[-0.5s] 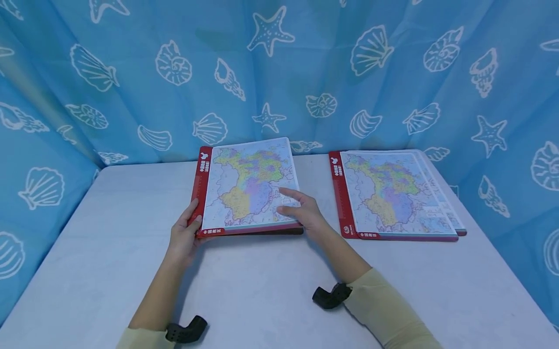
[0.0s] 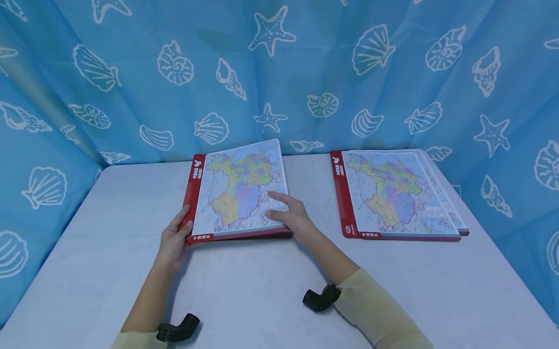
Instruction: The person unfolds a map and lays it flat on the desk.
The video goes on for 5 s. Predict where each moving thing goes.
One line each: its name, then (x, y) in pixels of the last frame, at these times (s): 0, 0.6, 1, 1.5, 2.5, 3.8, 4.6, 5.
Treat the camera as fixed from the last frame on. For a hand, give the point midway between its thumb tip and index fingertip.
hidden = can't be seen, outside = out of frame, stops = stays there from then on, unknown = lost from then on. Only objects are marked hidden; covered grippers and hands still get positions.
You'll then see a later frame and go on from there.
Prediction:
red-edged folding map: (238, 189) (237, 189) (237, 188) (238, 185) (242, 181) (251, 181) (250, 182) (245, 177)
left hand: (198, 208) (197, 209) (195, 209) (193, 208) (190, 209) (175, 210) (162, 211) (150, 214)
right hand: (273, 202) (273, 200) (272, 198) (276, 194) (293, 178) (328, 166) (336, 165) (338, 165)

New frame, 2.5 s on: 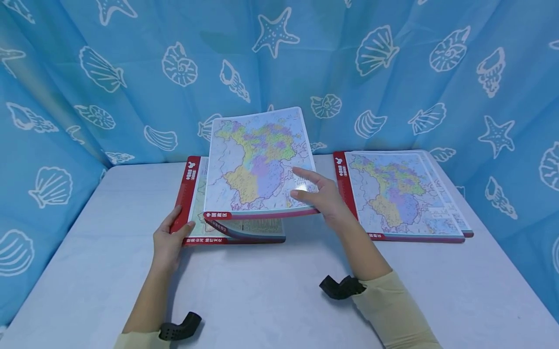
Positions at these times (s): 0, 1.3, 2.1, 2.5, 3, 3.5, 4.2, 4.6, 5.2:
red-edged folding map: (245, 181) (254, 181) (253, 182) (249, 177) (247, 175) (248, 177) (247, 181) (244, 187) (238, 191)
left hand: (193, 209) (178, 210) (166, 211) (155, 214) (142, 216) (134, 218) (117, 224) (104, 228) (101, 229)
right hand: (296, 179) (331, 167) (339, 166) (341, 166) (343, 167) (350, 168) (355, 171) (355, 176) (353, 184)

